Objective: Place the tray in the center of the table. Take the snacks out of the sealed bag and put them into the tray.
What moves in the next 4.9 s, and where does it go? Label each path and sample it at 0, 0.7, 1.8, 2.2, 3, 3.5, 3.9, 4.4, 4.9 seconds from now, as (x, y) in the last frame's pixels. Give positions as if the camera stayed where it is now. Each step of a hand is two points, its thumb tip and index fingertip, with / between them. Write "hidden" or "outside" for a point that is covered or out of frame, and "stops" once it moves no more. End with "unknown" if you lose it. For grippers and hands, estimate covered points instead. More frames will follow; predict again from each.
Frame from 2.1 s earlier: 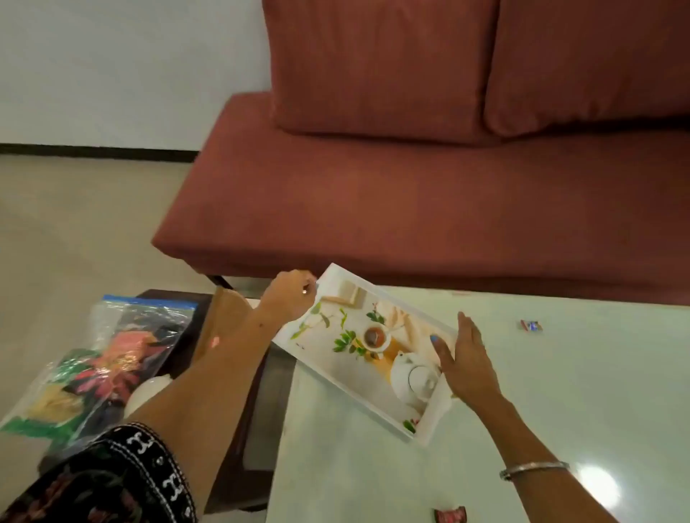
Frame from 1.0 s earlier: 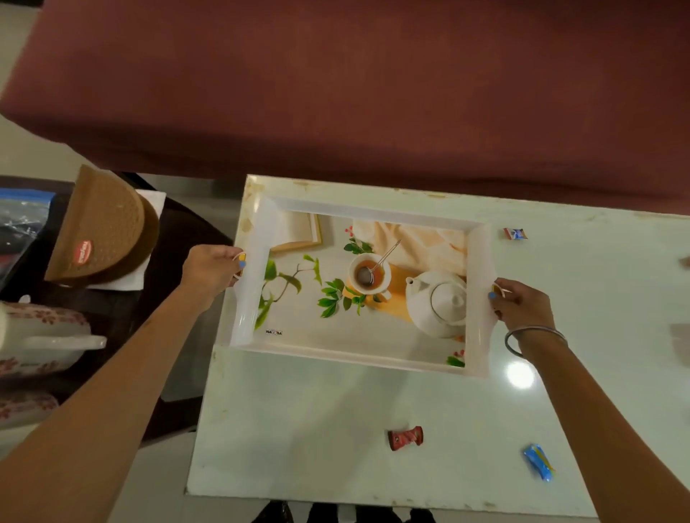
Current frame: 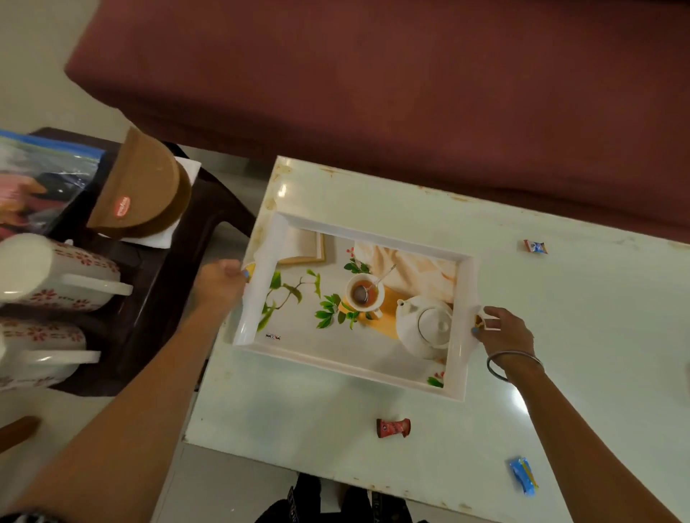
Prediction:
clear zip bag with blue seal: (41, 183) (41, 183) outside outside (331, 336) (321, 346) (327, 341) (342, 345) (366, 389)
black and orange snack packet: (24, 199) (24, 199) outside hidden hidden hidden hidden hidden (341, 499)
green snack packet: outside outside outside hidden hidden hidden hidden hidden (369, 417)
left hand: (244, 272)/(244, 267) outside outside outside (342, 341)/(339, 352) (310, 300)/(292, 343) (305, 312)/(319, 332) (353, 364)/(323, 345) (223, 374)/(209, 376)
right hand: (471, 325)/(480, 309) (19, 142)/(36, 131) outside outside (300, 324)/(306, 349) (331, 326)/(289, 354) (325, 332)/(304, 374) (356, 349)/(369, 361) (556, 363)/(534, 355)

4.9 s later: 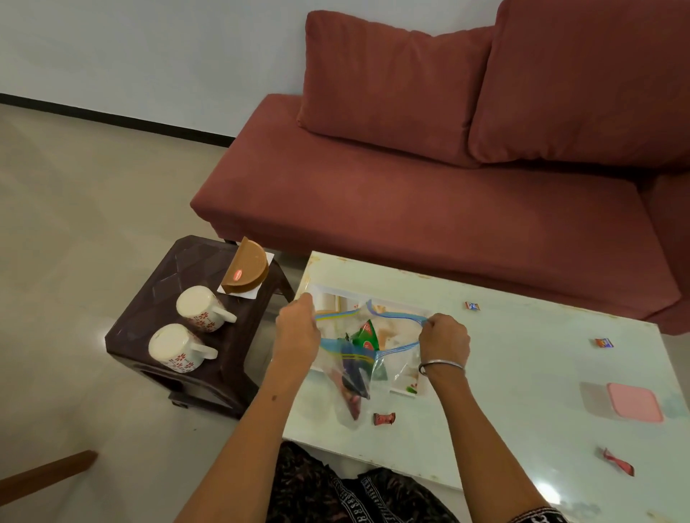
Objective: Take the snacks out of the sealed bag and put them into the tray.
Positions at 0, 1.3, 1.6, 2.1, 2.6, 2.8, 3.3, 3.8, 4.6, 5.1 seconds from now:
clear zip bag with blue seal: (364, 356) (366, 352) (355, 343) (355, 341) (370, 355) (370, 362) (346, 349) (336, 343) (353, 335) (350, 343)
black and orange snack packet: (354, 380) (418, 288) (463, 295) (428, 364) (431, 361) (431, 361) (431, 361) (431, 361) (421, 369) (427, 372)
green snack packet: (364, 343) (360, 346) (341, 343) (340, 342) (357, 354) (356, 358) (383, 324) (422, 311) (417, 333) (417, 333)
left hand: (314, 320)/(312, 317) (335, 320)/(337, 302) (317, 319)/(324, 303) (311, 320)/(319, 304) (336, 330)/(344, 308) (341, 339)/(348, 318) (318, 330)/(325, 309) (296, 340)/(305, 321) (309, 332)/(317, 314) (306, 338)/(314, 321)
right hand: (433, 323)/(430, 325) (463, 280)/(466, 278) (485, 308)/(472, 301) (449, 378)/(451, 374) (343, 362)/(352, 365) (349, 366)/(359, 366) (400, 308)/(397, 306) (429, 311)/(427, 307) (429, 386)/(450, 406) (451, 391)/(451, 390)

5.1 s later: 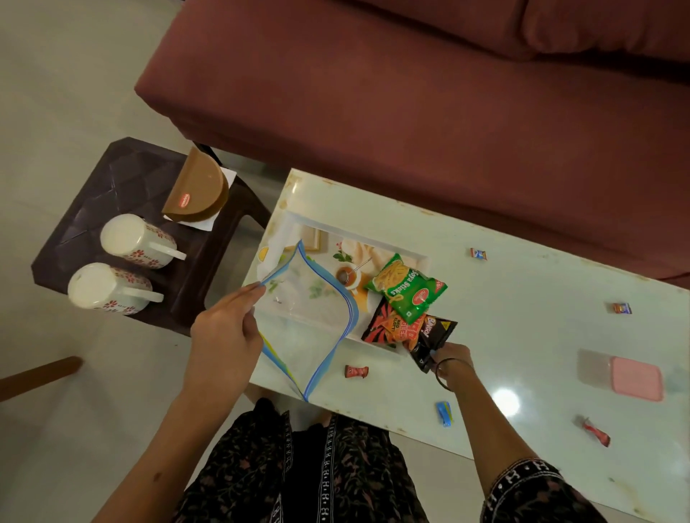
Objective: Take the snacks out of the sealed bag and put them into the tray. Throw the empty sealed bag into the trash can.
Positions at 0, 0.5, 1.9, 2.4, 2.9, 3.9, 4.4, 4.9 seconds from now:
clear zip bag with blue seal: (305, 321) (305, 331) (309, 320) (318, 315) (327, 367) (384, 463) outside outside
green snack packet: (406, 288) (406, 288) (414, 279) stops
left hand: (245, 314)/(258, 290) (248, 320)/(260, 295) (254, 314)/(267, 290) (259, 301)/(275, 279) (281, 332)/(291, 340) (366, 455)/(379, 462) outside outside
right hand: (433, 356)/(434, 352) (437, 344)/(444, 339) (448, 269)/(456, 274) (417, 274)/(416, 278) (361, 305)/(323, 303) (404, 495)/(441, 455) outside outside

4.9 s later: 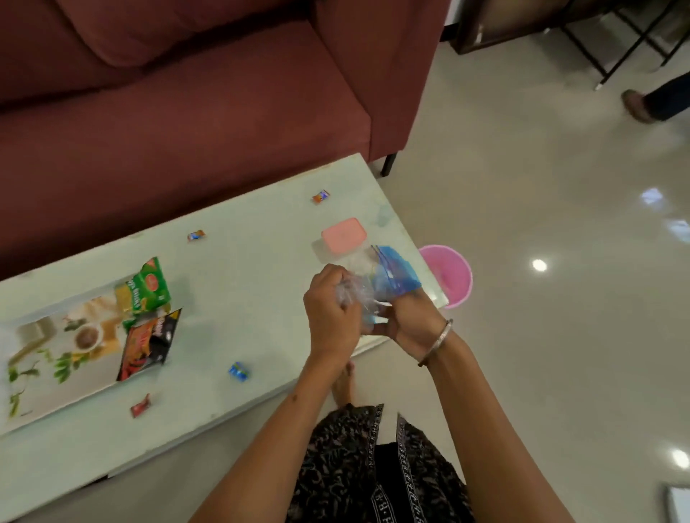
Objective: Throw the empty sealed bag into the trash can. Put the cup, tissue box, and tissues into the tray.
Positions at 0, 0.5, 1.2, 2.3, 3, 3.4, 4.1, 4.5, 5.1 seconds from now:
clear zip bag with blue seal: (372, 283) (442, 232) (445, 253) (449, 264) (449, 264) hidden hidden hidden hidden
left hand: (344, 298)/(354, 285) (438, 210)/(431, 222) (440, 219)/(447, 222) (346, 241)/(349, 234) outside outside outside outside outside
right hand: (369, 280)/(358, 273) (437, 233)/(436, 214) (452, 260)/(446, 257) (390, 220)/(386, 217) (115, 350)/(117, 339) outside outside outside outside

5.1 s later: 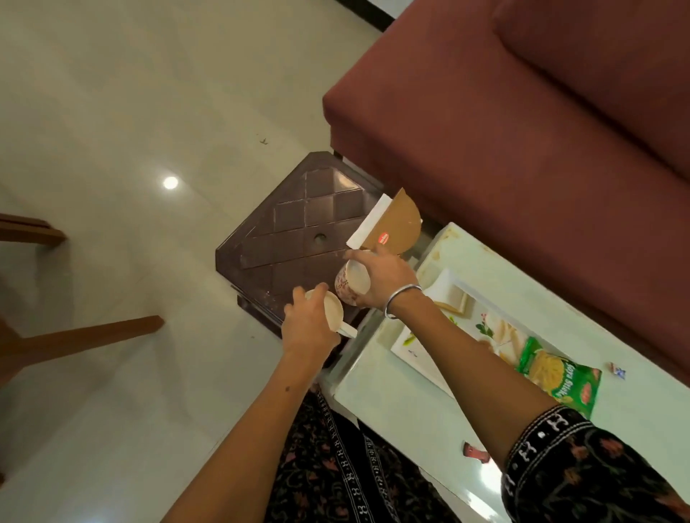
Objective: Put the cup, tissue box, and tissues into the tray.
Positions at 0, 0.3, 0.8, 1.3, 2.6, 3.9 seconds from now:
white floral mug: (326, 313) (413, 366) (480, 372) (495, 375) stops
white floral mug: (355, 283) (449, 323) (500, 345) (503, 340) (510, 344) (510, 344)
brown semicircular tissue holder: (394, 226) (394, 226) (394, 226) (394, 226) (398, 225) (450, 324)
left hand: (343, 341)/(329, 290) (428, 396)/(414, 342) (493, 398)/(478, 351) (503, 398)/(491, 354) (398, 262)/(386, 227) (440, 338)/(447, 318)
right hand: (353, 300)/(352, 258) (453, 355)/(451, 297) (506, 370)/(502, 323) (510, 366)/(507, 320) (409, 238)/(414, 242) (454, 332)/(463, 316)

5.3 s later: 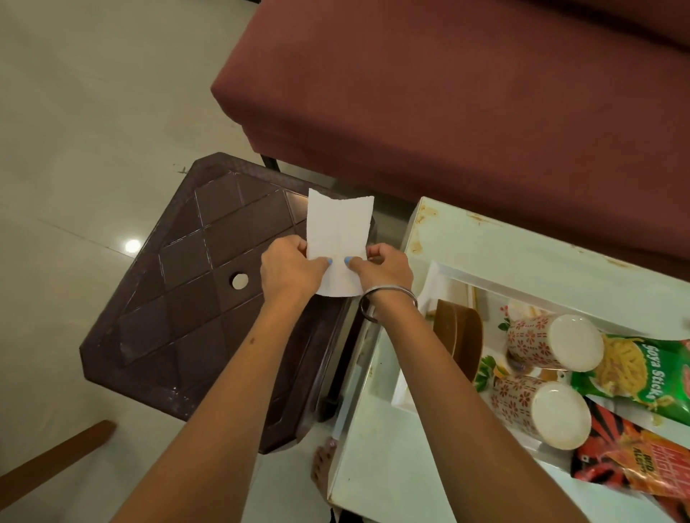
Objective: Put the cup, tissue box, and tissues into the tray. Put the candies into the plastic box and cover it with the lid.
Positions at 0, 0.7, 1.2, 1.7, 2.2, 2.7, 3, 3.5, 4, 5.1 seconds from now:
white printed serving tray: (517, 367) (517, 367) (517, 367) (517, 367) (517, 367) (528, 374) (525, 374) (555, 383) (689, 421) outside
black and orange snack packet: (636, 458) (636, 458) (636, 458) (636, 458) (636, 458) (634, 459) (632, 456) (672, 474) outside outside
green snack packet: (638, 374) (638, 374) (638, 374) (638, 374) (638, 374) (628, 366) (625, 365) (660, 379) outside outside
white floral mug: (542, 411) (542, 411) (542, 411) (542, 411) (542, 411) (524, 397) (521, 395) (551, 402) (680, 442) outside
white floral mug: (555, 343) (555, 343) (555, 343) (555, 343) (555, 343) (550, 336) (546, 334) (578, 341) outside outside
brown semicircular tissue holder: (457, 340) (457, 340) (457, 340) (457, 340) (457, 340) (454, 356) (452, 353) (477, 359) (600, 383) (651, 425)
white paper tissue: (339, 244) (469, 337) (463, 350) (460, 356) (460, 360) (458, 361) (456, 360) (482, 366) (612, 393) (666, 435)
left hand: (328, 256)/(314, 257) (462, 379)/(455, 359) (465, 393)/(455, 385) (450, 398)/(448, 390) (409, 334)/(399, 322) (406, 332)/(398, 326) (409, 331)/(402, 327) (433, 329)/(425, 324) (534, 349)/(530, 344) (583, 398)/(579, 392)
right hand: (347, 253)/(358, 255) (481, 382)/(482, 357) (464, 389)/(469, 393) (478, 396)/(471, 390) outside (665, 422)/(645, 420) (652, 416)/(644, 417) outside outside outside

